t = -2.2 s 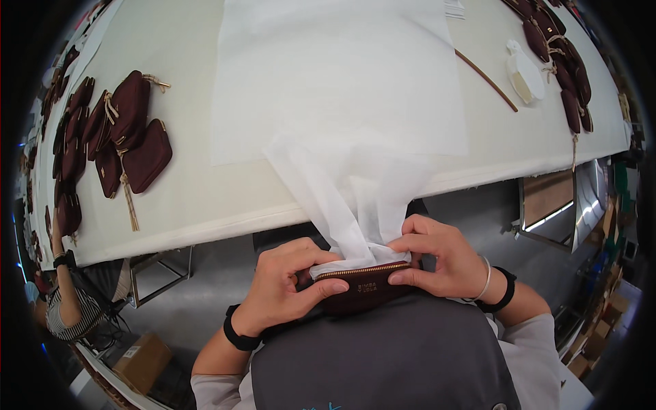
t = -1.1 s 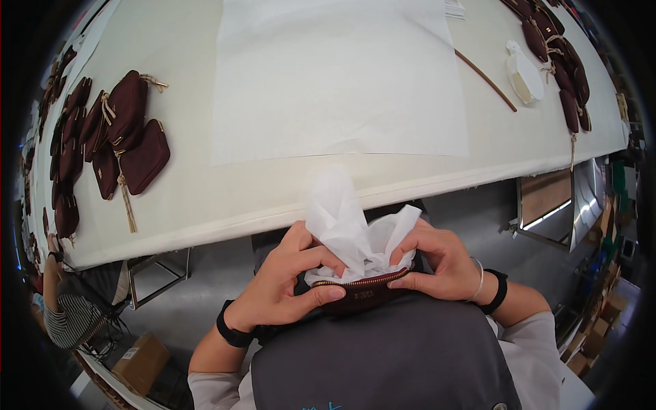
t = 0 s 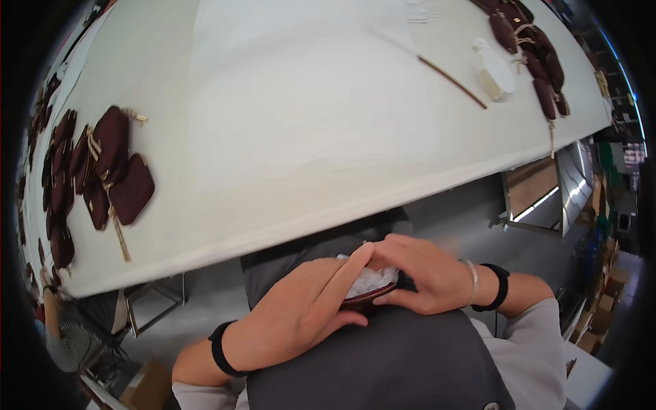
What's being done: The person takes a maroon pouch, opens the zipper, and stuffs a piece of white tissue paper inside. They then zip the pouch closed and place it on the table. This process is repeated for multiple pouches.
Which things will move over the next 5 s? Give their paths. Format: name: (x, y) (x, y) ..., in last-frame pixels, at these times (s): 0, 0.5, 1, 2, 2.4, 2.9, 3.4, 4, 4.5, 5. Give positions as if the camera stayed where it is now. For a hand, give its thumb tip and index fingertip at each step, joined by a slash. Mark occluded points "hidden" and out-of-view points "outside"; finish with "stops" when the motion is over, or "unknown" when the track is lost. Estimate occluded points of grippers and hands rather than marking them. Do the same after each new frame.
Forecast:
maroon zip pouch: (367, 294) (379, 288) (362, 289) (311, 203) (305, 200) (303, 209) (302, 210) (301, 206) (311, 219) (315, 235)
white tissue paper piece: (371, 279) (377, 277) (357, 279) (341, 171) (331, 179) (334, 195) hidden hidden hidden hidden
left hand: (358, 321)/(373, 248) (364, 302)/(382, 270) (360, 313)/(370, 270) (342, 171)/(333, 153) (324, 168)/(315, 164) (326, 192)/(324, 182) (327, 188)/(325, 180) (331, 175)/(325, 173) (333, 176)/(325, 178) (333, 198)/(324, 198)
right hand: (379, 301)/(362, 258) (378, 268)/(364, 257) (344, 257)/(348, 259) (346, 181)/(339, 166) (342, 188)/(338, 174) (342, 198)/(336, 188) (338, 192)/(337, 184) (336, 198)/(339, 199) (339, 225)/(345, 215) (354, 204)/(355, 197)

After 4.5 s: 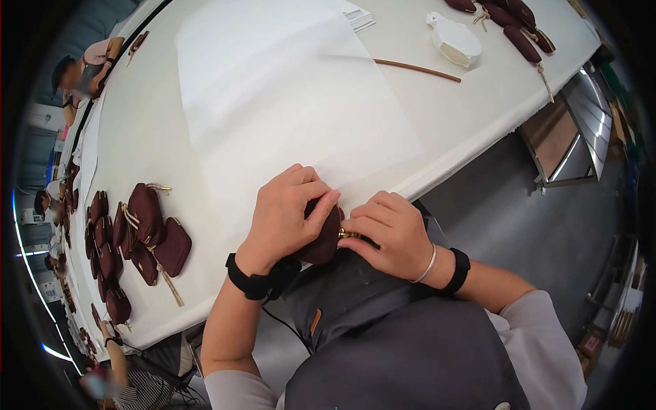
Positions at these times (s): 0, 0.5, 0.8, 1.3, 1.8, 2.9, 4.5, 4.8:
maroon zip pouch: (322, 236) (326, 248) (323, 241) (321, 241) (315, 244) (327, 254) (317, 263) (317, 279)
left hand: (332, 194)/(326, 197) (336, 213)/(328, 215) (322, 212)/(321, 206) (315, 232)/(307, 209) (314, 231)/(309, 213) (317, 215)/(322, 212) (308, 240)/(293, 235) (317, 282)/(287, 250)
right hand: (349, 235)/(349, 225) (356, 214)/(354, 208) (358, 218)/(353, 209) (338, 234)/(336, 216) (331, 231)/(333, 218) (362, 242)/(354, 228) (320, 234)/(304, 223) (333, 261)/(319, 254)

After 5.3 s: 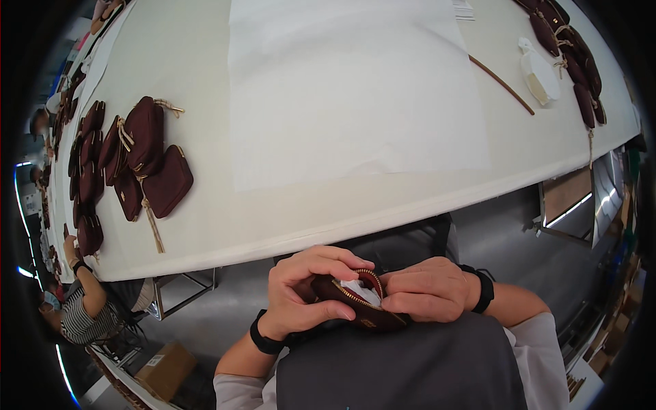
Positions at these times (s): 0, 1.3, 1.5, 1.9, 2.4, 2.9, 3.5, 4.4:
maroon zip pouch: (364, 305) (410, 330) (399, 313) (362, 243) (252, 156) (310, 173) (334, 173) (338, 184)
white glove-covered block: (540, 76) (540, 76) (540, 76) (540, 76) (540, 76) (525, 63) (353, 133) (346, 142)
left hand: (356, 319)/(353, 276) (419, 354)/(424, 312) (410, 338)/(410, 289) (360, 241)/(360, 191) (266, 171)/(249, 124) (317, 213)/(277, 147) (350, 216)/(285, 145) (360, 225)/(305, 161)
right hand: (388, 301)/(383, 296) (430, 311)/(407, 315) (406, 297)/(385, 293) (421, 161)/(415, 114) (511, 94)/(518, 58) (514, 77)/(522, 51) (350, 202)/(332, 103) (346, 202)/(329, 108)

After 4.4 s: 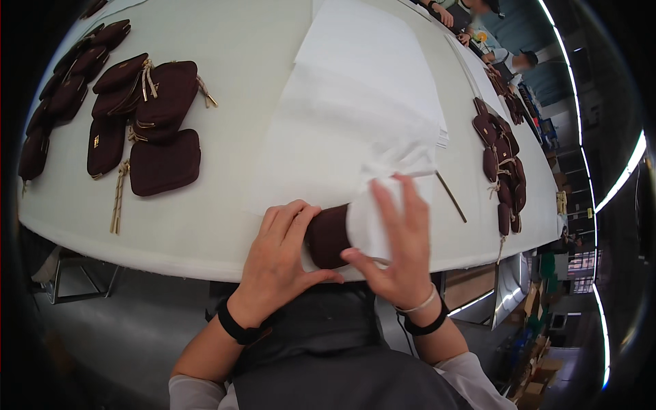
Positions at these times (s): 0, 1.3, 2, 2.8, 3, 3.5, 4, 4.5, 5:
maroon zip pouch: (333, 237) (348, 236) (348, 238) (382, 212) (368, 249) (394, 243) (405, 254) (403, 252) (392, 263)
white glove-covered block: (381, 210) (429, 206) (402, 233) (341, 242) (376, 209) (452, 203) (458, 209) stops
left hand: (334, 274)/(318, 211) (329, 276)/(319, 213) (326, 278)/(316, 214) (309, 262)/(312, 212) (320, 274)/(310, 209) (334, 267)/(320, 217) (322, 253)/(320, 213) (331, 258)/(292, 185) (296, 227)/(316, 203)
right hand: (346, 250)/(375, 185) (400, 234)/(436, 178) (365, 267)/(410, 205) (315, 281)/(313, 241) (342, 235)/(359, 185) (435, 214)/(453, 189) (359, 267)/(366, 228) (331, 300)/(346, 264) (367, 262)/(344, 235)

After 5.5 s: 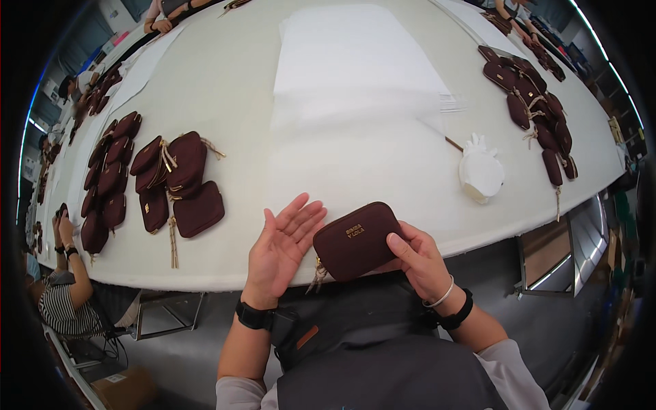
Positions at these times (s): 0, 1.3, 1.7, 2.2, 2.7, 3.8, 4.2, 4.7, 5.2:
maroon zip pouch: (358, 241) (537, 111) stops
maroon zip pouch: (199, 209) (198, 214) (202, 209) (237, 208) (298, 222) (307, 229) stops
left hand: (263, 208)/(307, 194) (201, 221)/(189, 207) (205, 231)/(198, 211) (229, 229)/(228, 224) (307, 252)/(306, 220) (314, 256)/(312, 226) (321, 254)/(318, 222) (321, 252)/(316, 218) (318, 253)/(313, 218)

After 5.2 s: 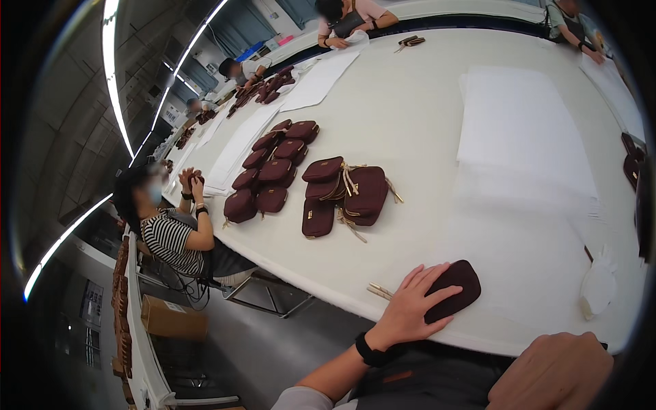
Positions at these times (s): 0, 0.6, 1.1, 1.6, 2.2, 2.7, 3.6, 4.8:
maroon zip pouch: (449, 291) (448, 290) (454, 293) (476, 304) (468, 328) (467, 334) (493, 337) (475, 326)
left hand: (448, 315)/(460, 285) (453, 317)/(453, 276) (455, 318)/(454, 270) (462, 307)/(477, 293) (436, 335)/(443, 340) (448, 342)/(466, 338) (466, 313)/(486, 289) (468, 295)/(459, 296)

